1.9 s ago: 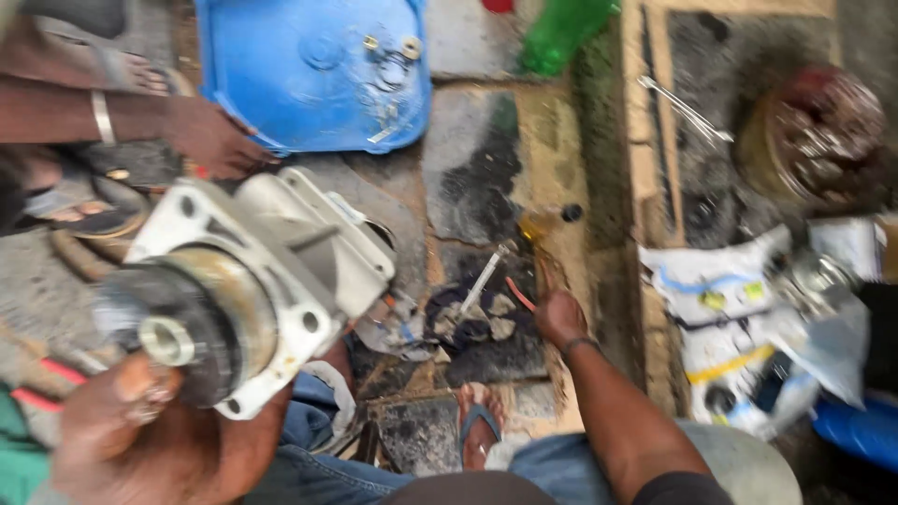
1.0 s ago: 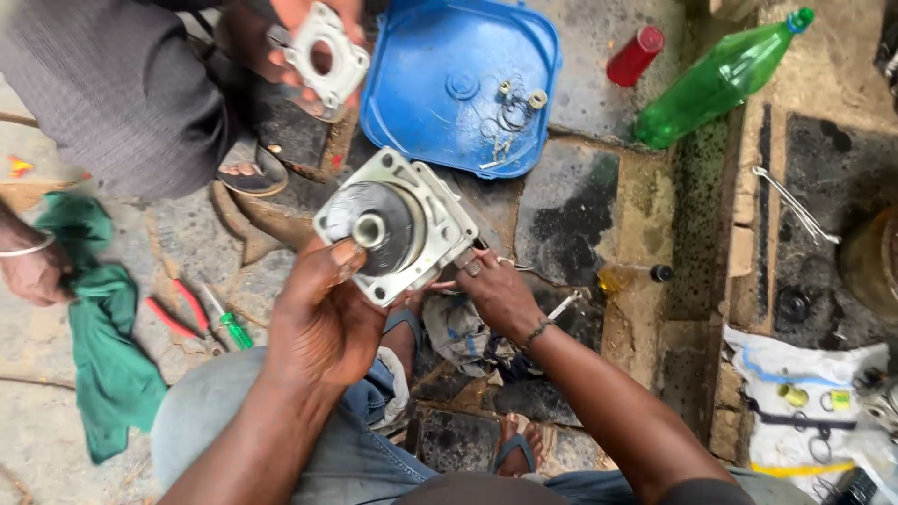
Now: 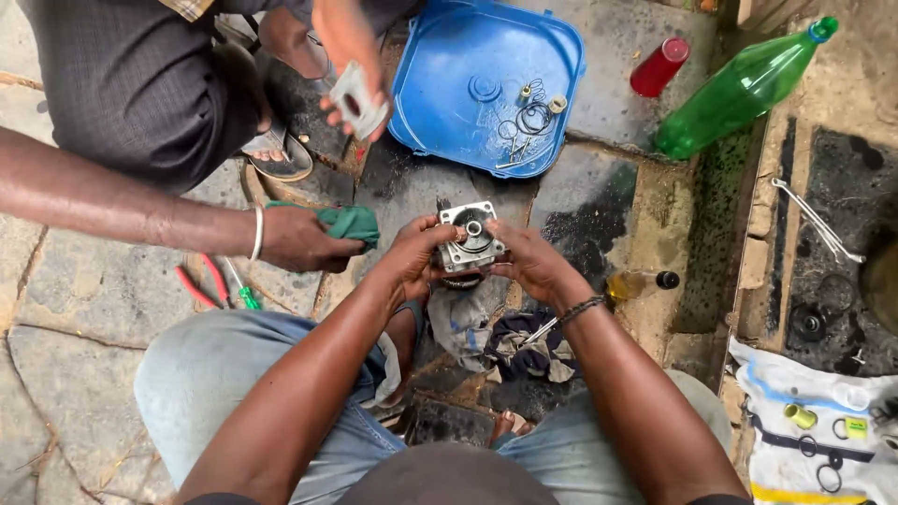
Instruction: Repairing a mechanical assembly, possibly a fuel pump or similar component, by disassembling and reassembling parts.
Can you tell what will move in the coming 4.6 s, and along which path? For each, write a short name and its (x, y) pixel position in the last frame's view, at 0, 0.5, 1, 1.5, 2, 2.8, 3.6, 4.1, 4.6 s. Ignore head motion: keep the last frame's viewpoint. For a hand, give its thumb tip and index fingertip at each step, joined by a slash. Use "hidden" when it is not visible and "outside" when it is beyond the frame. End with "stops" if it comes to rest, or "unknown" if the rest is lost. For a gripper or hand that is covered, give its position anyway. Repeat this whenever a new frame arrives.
silver valve housing with black piston: (469, 236) (459, 247) (459, 254) (467, 252) (470, 252) (468, 247) (485, 239) (485, 226) (485, 226)
left hand: (458, 229)/(454, 221) (446, 240)/(441, 235) (449, 250)/(444, 236) (456, 250)/(454, 238) (462, 251)/(446, 230) (471, 268)/(469, 218) (477, 257)/(478, 208) (522, 310)/(528, 283) (474, 317)/(476, 309)
right hand: (492, 222)/(478, 236) (474, 240)/(472, 258) (476, 249)/(477, 258) (483, 250)/(484, 258) (488, 248)/(489, 255) (512, 228)/(508, 238) (878, 503)/(894, 464) outside (630, 290)/(613, 284)

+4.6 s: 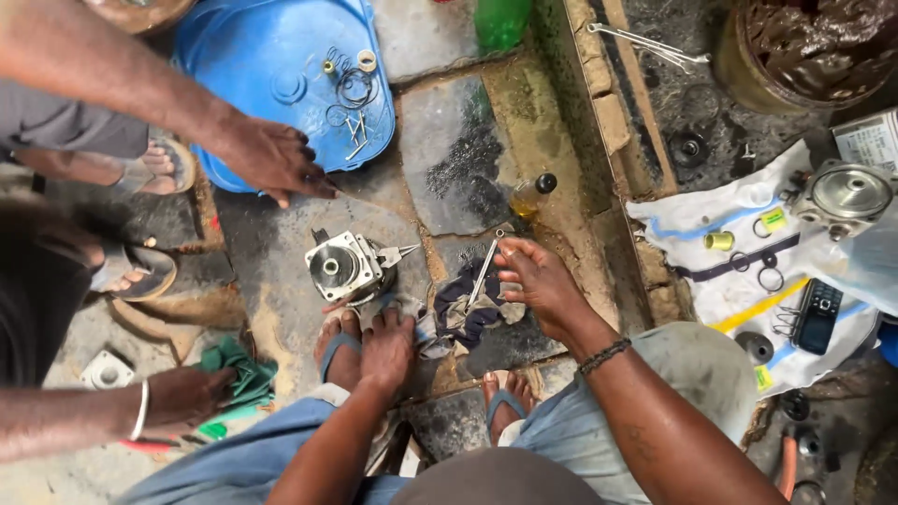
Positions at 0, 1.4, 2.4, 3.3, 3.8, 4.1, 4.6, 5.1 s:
navy and beige rag: (470, 302) (465, 340) (412, 339) (476, 337) (383, 382) (461, 334) (446, 341) (446, 341)
green-handled screwdriver: (224, 419) (224, 419) (224, 419) (224, 419) (224, 419) (224, 419) (224, 419) (92, 471)
left hand: (404, 333)/(404, 323) (448, 373)/(462, 344) (430, 311)/(425, 301) (422, 380)/(429, 363) (326, 436)/(286, 368) (120, 449)/(97, 438) (242, 426)/(231, 438) (117, 464)/(93, 457)
right hand: (508, 247)/(498, 243) (494, 427)/(473, 373) (422, 434)/(419, 377) (487, 323)/(483, 300) (430, 357)/(417, 331) (457, 325)/(472, 309) (527, 312)/(529, 291) (414, 394)/(406, 367)

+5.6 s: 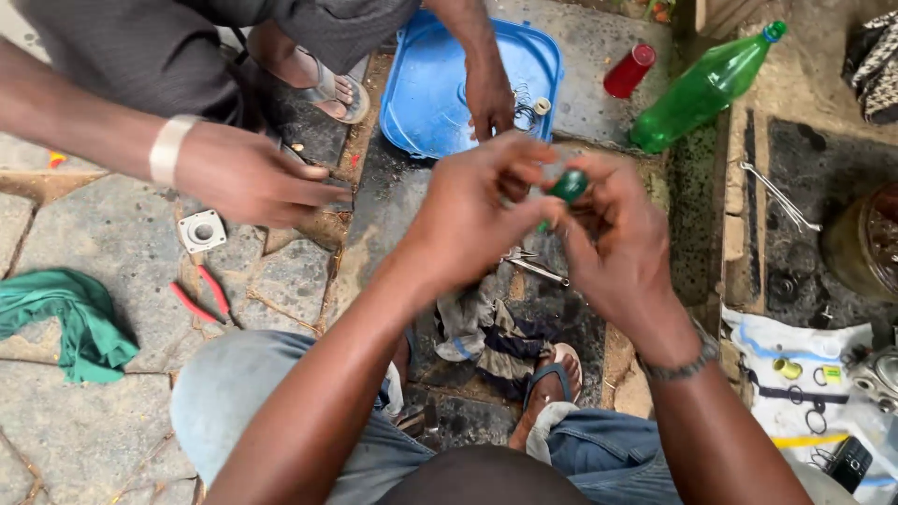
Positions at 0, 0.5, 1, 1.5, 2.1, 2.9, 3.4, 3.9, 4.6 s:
silver valve housing with black piston: (475, 226) (487, 228) (487, 226) (492, 232) (485, 229) hidden hidden (480, 232) (488, 218)
green-handled screwdriver: (564, 191) (516, 181) (515, 183) (511, 200) (507, 200) (509, 183) (504, 198) hidden hidden
left hand: (548, 208)/(543, 163) (487, 254)/(476, 207) (493, 242)/(480, 193) (489, 238)/(492, 201) (478, 256)/(481, 206) (491, 223)/(481, 215) (490, 244)/(475, 213) (480, 247)/(471, 219) (480, 239)/(470, 203)
right hand: (547, 204)/(565, 162) (509, 195)/(515, 161) (505, 197)/(511, 176) (502, 211)/(504, 190) (503, 214)/(505, 194) (504, 202)/(508, 188) (494, 218)/(509, 216) (507, 228)/(510, 205) (627, 314)/(643, 271)

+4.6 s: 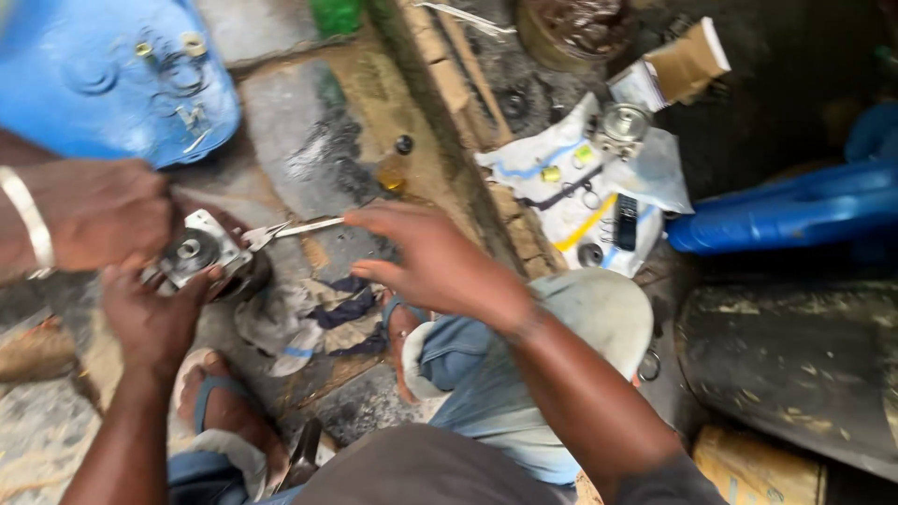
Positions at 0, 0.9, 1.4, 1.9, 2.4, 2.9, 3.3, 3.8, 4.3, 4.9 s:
silver valve housing with black piston: (201, 252) (194, 255) (192, 271) (199, 275) (195, 278) (210, 270) (211, 269) (209, 274) (196, 273) (218, 259)
small thin metal pin: hidden hidden hidden hidden (301, 169) (200, 240) (206, 235) hidden hidden hidden
left hand: (220, 274)/(170, 250) (199, 277)/(167, 267) (186, 297)/(172, 298) (177, 312)/(178, 288) (176, 290)/(173, 276) (178, 299)/(181, 289) (202, 309)/(183, 286) (147, 318)/(151, 320) (160, 299)/(143, 274) unknown
right hand: (368, 272)/(355, 217) (633, 221)/(632, 206) (499, 109)/(511, 114) (513, 87)/(519, 95) (304, 149)/(304, 159) (216, 242)/(219, 244) (222, 237)/(228, 240) (207, 270)/(200, 269) (235, 241)/(231, 238) (802, 211)/(803, 188)

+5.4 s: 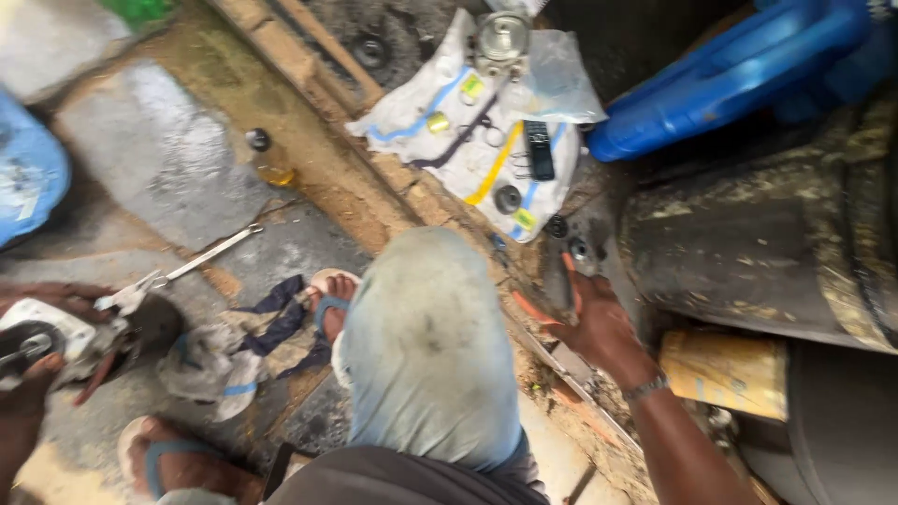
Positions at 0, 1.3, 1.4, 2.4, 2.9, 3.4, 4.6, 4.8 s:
silver valve housing with black piston: (42, 348) (65, 353) (69, 353) (109, 359) (98, 361) (88, 353) (109, 353) (112, 353)
orange-handled pliers: (556, 302) outside outside outside outside outside outside outside
left hand: (69, 345)/(71, 316) (55, 378)/(29, 346) (63, 376)/(54, 346) (71, 384)/(71, 371) (76, 379)/(69, 351) (65, 364)/(42, 333) outside/(6, 352) (13, 357)/(49, 348)
right hand: (550, 328)/(577, 272) outside outside outside outside outside outside outside

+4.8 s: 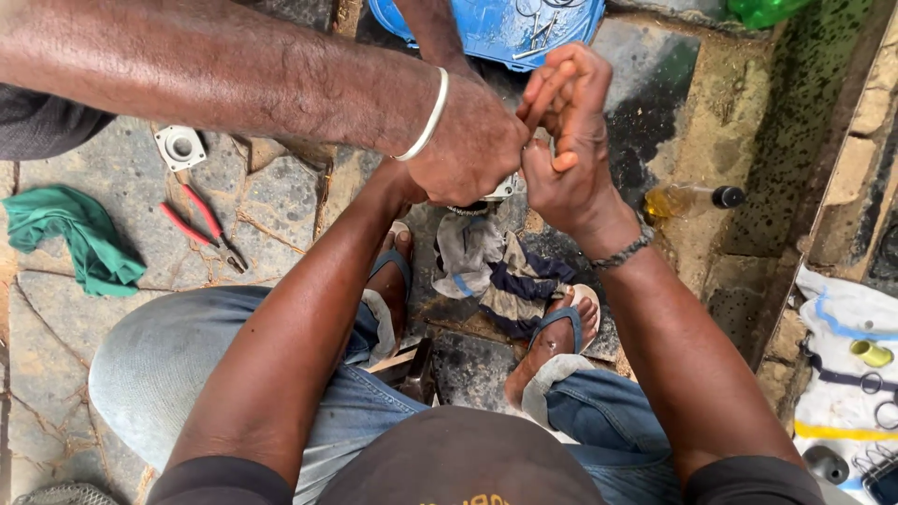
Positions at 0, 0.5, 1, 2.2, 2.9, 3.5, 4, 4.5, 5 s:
silver valve housing with black piston: (498, 189) (492, 185) (484, 160) (490, 157) (493, 155) (503, 163) (503, 160) (507, 159) (511, 159)
orange-handled pliers: (549, 119) (552, 117) (589, 92) (539, 148) (543, 145) (547, 152) (543, 162) (551, 157) (551, 155)
left hand: (473, 131)/(483, 146) (469, 149)/(471, 172) (460, 128)/(460, 142) (459, 109)/(466, 112) (463, 170)/(466, 153) (472, 161)/(475, 142) (471, 173)/(483, 149) (479, 166)/(489, 144) (493, 181)/(495, 141)
right hand: (540, 135)/(556, 63) (545, 127)/(557, 96) (561, 97)/(599, 30) (530, 147)/(548, 138) (523, 148)/(543, 146) (525, 156)/(542, 149) (527, 159)/(542, 152) (524, 158)/(553, 150) (523, 153)/(555, 149)

